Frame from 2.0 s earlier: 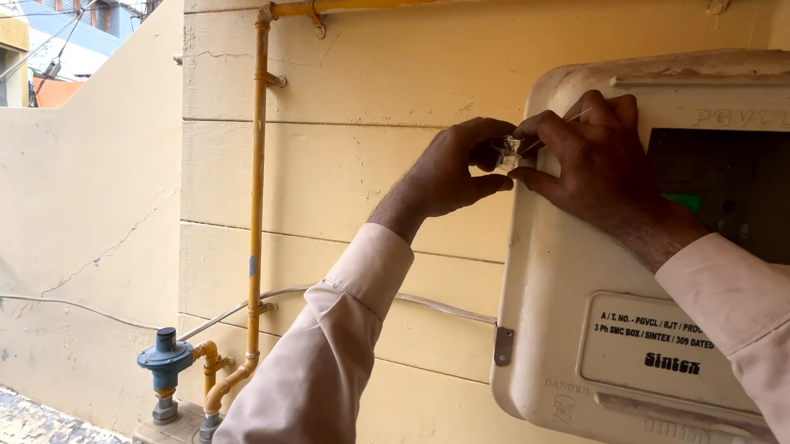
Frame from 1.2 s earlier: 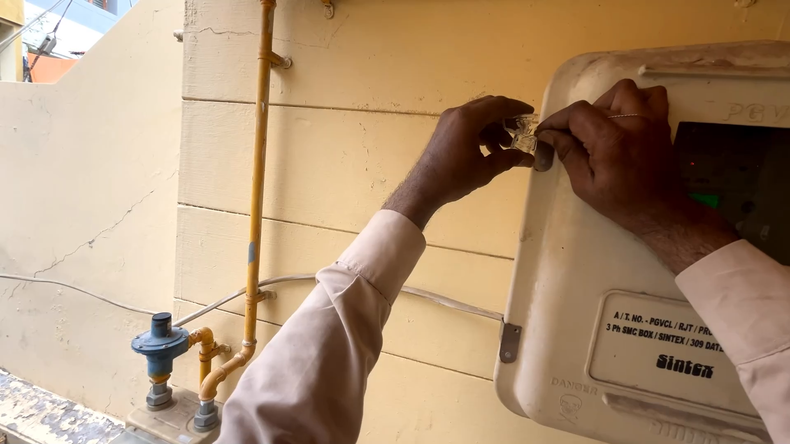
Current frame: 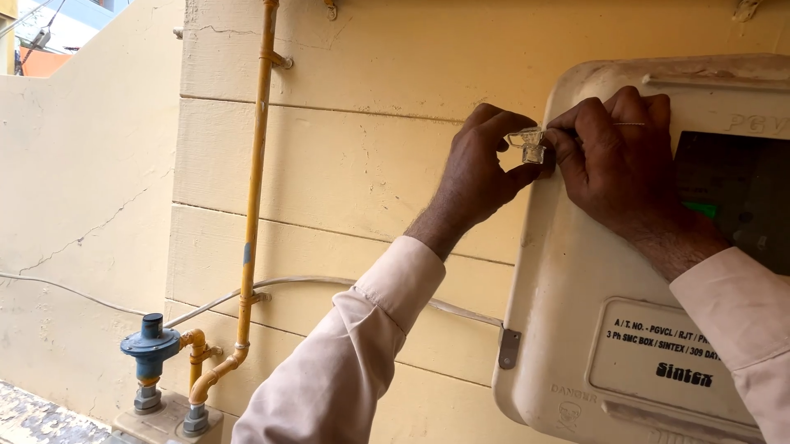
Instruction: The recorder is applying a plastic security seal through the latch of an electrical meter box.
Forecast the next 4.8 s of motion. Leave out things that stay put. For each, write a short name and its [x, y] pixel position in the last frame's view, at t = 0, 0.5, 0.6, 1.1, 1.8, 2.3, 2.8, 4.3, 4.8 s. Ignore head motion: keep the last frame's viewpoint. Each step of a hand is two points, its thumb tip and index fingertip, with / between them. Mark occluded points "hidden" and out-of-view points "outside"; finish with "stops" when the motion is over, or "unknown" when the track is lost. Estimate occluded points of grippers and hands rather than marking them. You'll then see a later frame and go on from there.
clear plastic wire seal: [531, 146] [538, 148] [537, 148] [533, 135] [531, 134] [528, 140] [536, 135] [539, 128] [536, 137]
left hand: [551, 167]/[538, 124] [557, 164]/[540, 136] [558, 165]/[539, 138] [549, 155]/[526, 128] [539, 143]/[527, 126] [473, 125]/[490, 84] [510, 118]/[512, 106] [519, 138]/[517, 139] [521, 139]/[516, 134]
right hand: [551, 135]/[567, 137] [553, 133]/[567, 136] [554, 135]/[566, 132] [531, 182]/[527, 108] [525, 158]/[543, 116] [535, 162]/[522, 94] [537, 161]/[549, 123] [534, 150]/[556, 141] [537, 161]/[552, 145]

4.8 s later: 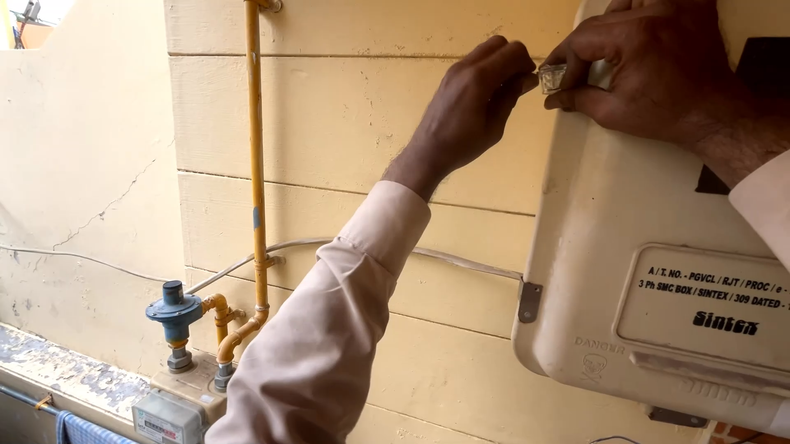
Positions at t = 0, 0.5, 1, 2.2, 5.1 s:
clear plastic wire seal: [552, 78] [560, 74] [569, 92] [571, 72] hidden
left hand: [535, 81]/[529, 76] [530, 62]/[523, 81] [570, 115]/[569, 83] [580, 18]/[554, 46] [482, 395]/[471, 344]
right hand: [555, 107]/[571, 86] [579, 98]/[580, 41] [694, 22]/outside [697, 31]/[684, 32] unknown

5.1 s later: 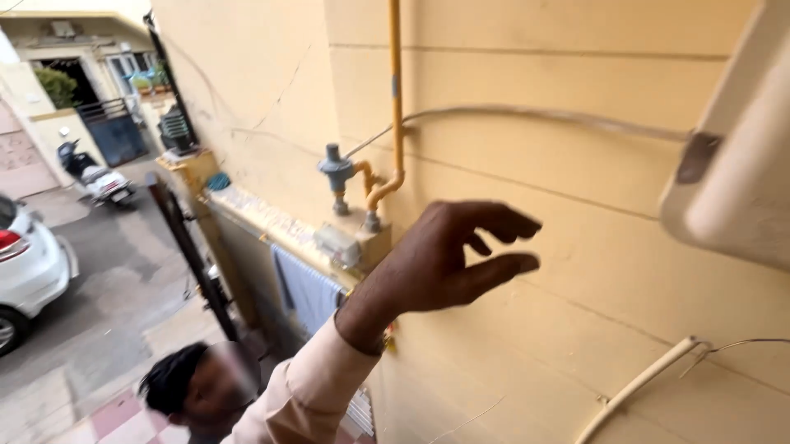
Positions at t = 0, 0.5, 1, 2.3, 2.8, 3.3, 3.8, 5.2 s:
clear plastic wire seal: hidden outside [562, 427] [636, 391] [655, 407] [656, 409] [671, 400] [628, 400]
left hand: [529, 263]/[529, 221] outside [571, 435]/[569, 415] [654, 177]/[666, 172] [670, 183]/[670, 178] [668, 188]/[670, 177] [605, 187]/[662, 184] [592, 182]/[678, 182]

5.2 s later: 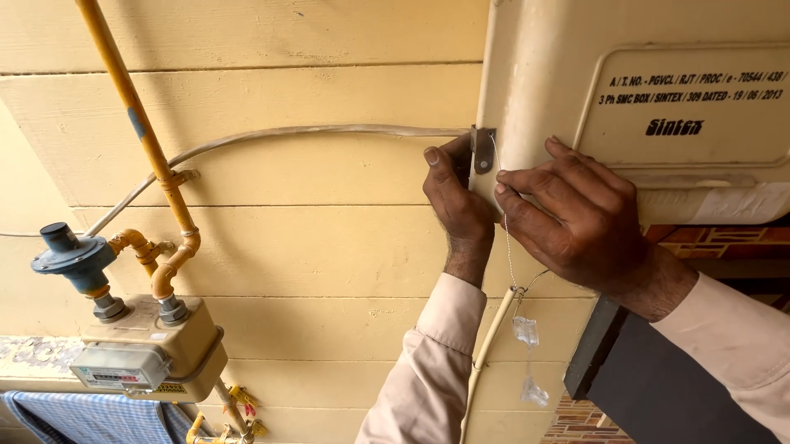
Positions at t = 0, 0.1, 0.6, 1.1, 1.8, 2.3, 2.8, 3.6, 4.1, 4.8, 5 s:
clear plastic wire seal: [526, 331] [530, 332] [527, 317] [515, 273] [512, 150] [510, 129] [492, 119] [490, 117] [494, 115] [493, 108] [503, 106]
left hand: [426, 154]/[478, 137] [426, 154]/[479, 136] [424, 151]/[479, 134] [448, 135]/[462, 109] [364, 121]/[370, 131] [470, 141]/[466, 131] [462, 146]/[451, 142] [469, 155]/[452, 153] [469, 145]/[457, 137] [475, 135]/[467, 116] [479, 133]/[470, 116]
right hand: [506, 210]/[503, 192] [504, 208]/[503, 190] [508, 196]/[505, 177] [507, 151]/[501, 142] [517, 180]/[508, 142] [516, 144]/[506, 116] [507, 129]/[495, 97] [510, 131]/[495, 97] [513, 132]/[499, 98] [512, 120]/[493, 85] [548, 132]/[517, 108]

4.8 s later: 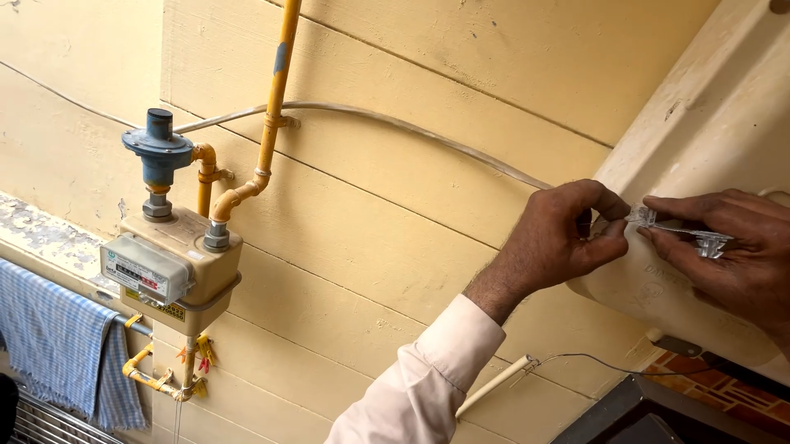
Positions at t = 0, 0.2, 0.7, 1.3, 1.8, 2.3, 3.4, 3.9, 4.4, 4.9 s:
clear plastic wire seal: [644, 218] [646, 219] [659, 213] [674, 209] [661, 213] [602, 197] [559, 226] [610, 242] [600, 237] [599, 241]
left hand: [620, 234]/[618, 215] [622, 234]/[618, 216] [632, 232]/[630, 213] [640, 229]/[638, 210] [635, 217]/[635, 210] [607, 222]/[620, 195] [559, 230]/[585, 201] [606, 260]/[595, 225] [607, 256]/[594, 241] [601, 256]/[586, 249]
right hand: [651, 235]/[649, 199] [668, 256]/[651, 224] [672, 235]/[670, 195] [688, 230]/[686, 193] [664, 234]/[667, 183] [680, 252]/[723, 227] [604, 237]/[601, 210] [612, 239]/[597, 212] [606, 248]/[595, 213] [605, 250]/[602, 224]

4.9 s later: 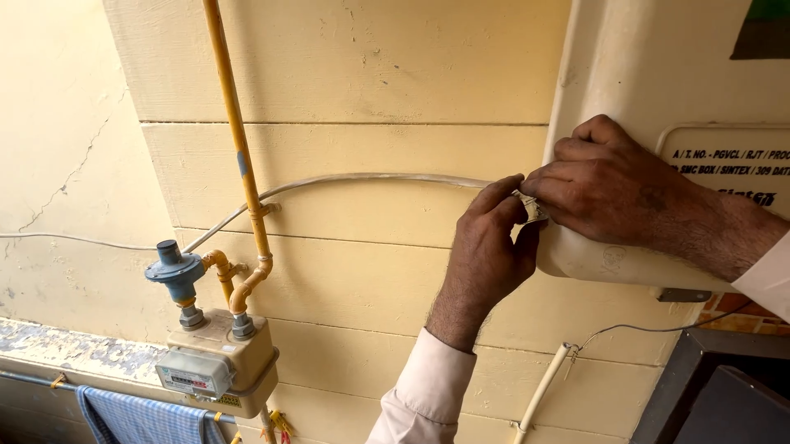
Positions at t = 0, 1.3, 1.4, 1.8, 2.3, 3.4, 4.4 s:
clear plastic wire seal: [532, 208] [524, 202] [523, 204] [525, 199] [522, 192] [526, 199] [525, 180]
left hand: [540, 222]/[524, 220] [545, 214]/[520, 180] [542, 211]/[518, 181] [541, 214]/[520, 174] [534, 206]/[510, 171] [544, 208]/[523, 189] [532, 191]/[512, 182]
right hand: [540, 215]/[531, 191] [540, 214]/[533, 190] [540, 213]/[532, 190] [541, 214]/[532, 184] [537, 207]/[531, 169] [551, 214]/[538, 174] [531, 208]/[534, 149]

